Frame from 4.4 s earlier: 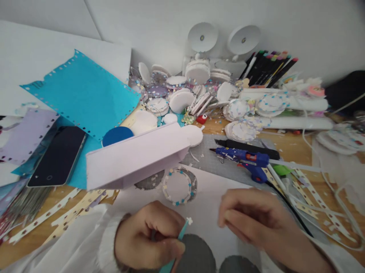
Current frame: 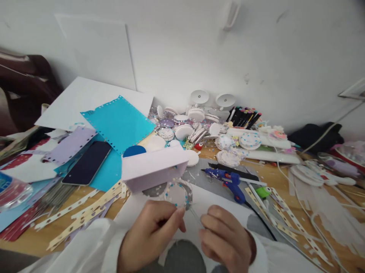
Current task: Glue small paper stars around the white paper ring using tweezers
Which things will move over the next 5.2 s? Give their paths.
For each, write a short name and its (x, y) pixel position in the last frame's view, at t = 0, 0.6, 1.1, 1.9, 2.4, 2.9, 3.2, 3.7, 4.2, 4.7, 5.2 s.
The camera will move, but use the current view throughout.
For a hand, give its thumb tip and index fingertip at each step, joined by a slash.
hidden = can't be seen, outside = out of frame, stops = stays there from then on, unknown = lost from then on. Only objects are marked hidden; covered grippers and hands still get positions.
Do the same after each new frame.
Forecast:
teal tweezers: (204, 227) (218, 195) (221, 200) (217, 200) (215, 202) (213, 204) (221, 195) (219, 194) (214, 199) (212, 202) (213, 198)
white paper ring with stars: (177, 196) (178, 195) (179, 196) (178, 196) (178, 196) (179, 191) (179, 191) (180, 191) (180, 189) stops
small paper star: hidden (190, 187) (189, 193) (186, 193) hidden hidden hidden hidden hidden hidden hidden
left hand: (184, 209)/(183, 234) (168, 203)/(182, 197) (170, 202)/(181, 198) (173, 195)/(180, 197) (172, 195)/(179, 196) (173, 193)/(178, 193) (173, 193)/(179, 193) (171, 194)/(177, 192) (173, 192)/(178, 192) stops
right hand: (205, 236)/(195, 237) (218, 191)/(214, 193) (219, 197)/(217, 198) (215, 197)/(213, 199) unknown

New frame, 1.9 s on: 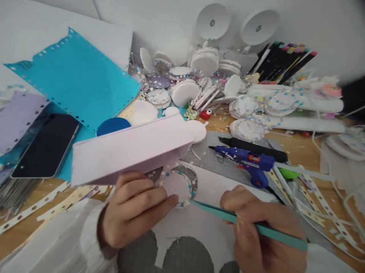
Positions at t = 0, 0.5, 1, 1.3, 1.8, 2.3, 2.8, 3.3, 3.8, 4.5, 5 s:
teal tweezers: (249, 224) (245, 227) (241, 230) (259, 218) (253, 210) (245, 224) (241, 231) (243, 224) (269, 200) (267, 211) (220, 199)
pale lilac box: (132, 151) (132, 151) (132, 151) (132, 151) (132, 151) (132, 151) (132, 151) (132, 151) (132, 151) (132, 151) (142, 152)
left hand: (168, 194)/(177, 199) (165, 195)/(176, 198) (166, 194)/(174, 194) (166, 195)/(175, 195) (163, 197)/(173, 192) (166, 194)/(173, 193) (165, 192)/(175, 193) (167, 191)/(175, 194) (165, 196)/(175, 196) (113, 224)/(136, 222) (123, 165)/(125, 128)

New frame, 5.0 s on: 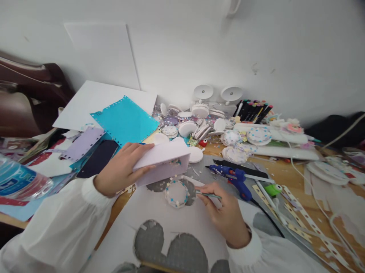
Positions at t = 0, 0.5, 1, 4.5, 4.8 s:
teal tweezers: (209, 195) (214, 189) (222, 188) (205, 188) (222, 184)
left hand: (153, 166)/(155, 147) (153, 164)/(157, 147) (157, 204)/(164, 195) unknown
right hand: (202, 194)/(201, 195) (205, 190)/(208, 190) (214, 187)/(218, 187) (199, 186)/(203, 189) (219, 180)/(224, 184)

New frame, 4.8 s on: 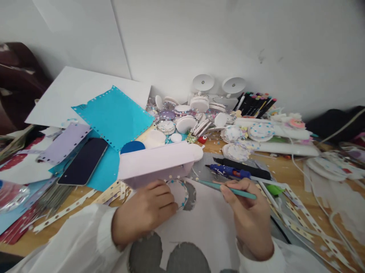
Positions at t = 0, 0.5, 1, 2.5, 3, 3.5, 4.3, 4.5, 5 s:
teal tweezers: (228, 190) (230, 193) (232, 197) (254, 231) (255, 241) (192, 245) (153, 231) (153, 227) (161, 227)
blue hot glue gun: (234, 174) (234, 174) (234, 174) (234, 174) (234, 174) (234, 174) (231, 173) (247, 171) (229, 195)
small paper star: hidden hidden hidden hidden hidden hidden (172, 192) (173, 192) (178, 198)
left hand: (178, 210)/(178, 210) (177, 205)/(181, 203) (175, 210)/(183, 201) (172, 212)/(186, 209) (157, 234)/(169, 220) (195, 225)/(192, 265) (171, 205)/(159, 228) (172, 202)/(160, 226) (179, 210)/(162, 232)
right hand: (224, 186)/(229, 190) (225, 191)/(231, 193) (227, 196)/(234, 198) (242, 221)/(254, 238) (248, 233)/(255, 251) unknown

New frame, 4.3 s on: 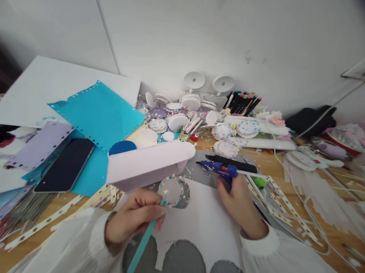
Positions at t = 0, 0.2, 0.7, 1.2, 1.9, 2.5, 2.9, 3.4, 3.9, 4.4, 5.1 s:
teal tweezers: (147, 235) (147, 231) (155, 230) (155, 231) (155, 230) (156, 229) (152, 239) outside (185, 255) (225, 222) (213, 210)
blue hot glue gun: (222, 170) (237, 167) (221, 192) (217, 192) (216, 193) (223, 197) (228, 172) stops
small paper star: (166, 193) (166, 192) (172, 198) (175, 203) (175, 203) (175, 202) hidden hidden hidden (191, 195) (180, 196)
left hand: (165, 206)/(153, 231) (166, 203)/(154, 228) (173, 211)/(157, 234) (169, 219)/(147, 220) (169, 220)/(148, 221) (169, 219)/(148, 220) (171, 220)/(156, 236) (176, 230)/(175, 264) (186, 234)/(170, 261) (173, 200)/(171, 210) (175, 196)/(171, 210)
right hand: (218, 180)/(225, 173) (221, 173)/(229, 170) (209, 196)/(215, 189) (208, 194)/(213, 190) (207, 193)/(212, 190) (215, 191)/(222, 188) (227, 179)/(230, 173) (225, 249)/(224, 250) (189, 265)/outside (217, 208)/(227, 221) (207, 199)/(211, 207)

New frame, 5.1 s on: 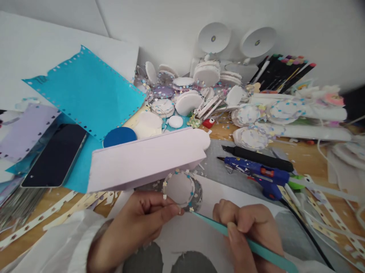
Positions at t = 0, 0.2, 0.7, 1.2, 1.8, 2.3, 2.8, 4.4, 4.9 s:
teal tweezers: (244, 241) (242, 231) (236, 221) (235, 219) (235, 219) (235, 221) (251, 247) (244, 235) (217, 237)
white paper ring with stars: (179, 188) (179, 189) (179, 188) (179, 190) (179, 189) (180, 191) (180, 197) (176, 200) (176, 200)
pale lilac box: (147, 160) (147, 160) (147, 160) (147, 160) (147, 160) (147, 160) (147, 160) (147, 160) (150, 152)
small paper star: (191, 209) (191, 208) (190, 209) (190, 209) (189, 209) (189, 212) (189, 216) hidden hidden
right hand: (232, 220)/(240, 235) (232, 212)/(239, 223) (228, 203)/(232, 214) (228, 203)/(231, 212) (231, 203)/(231, 214) (231, 205)/(231, 215) (239, 222)/(243, 232) (233, 218)/(238, 225) (206, 224)/(194, 215)

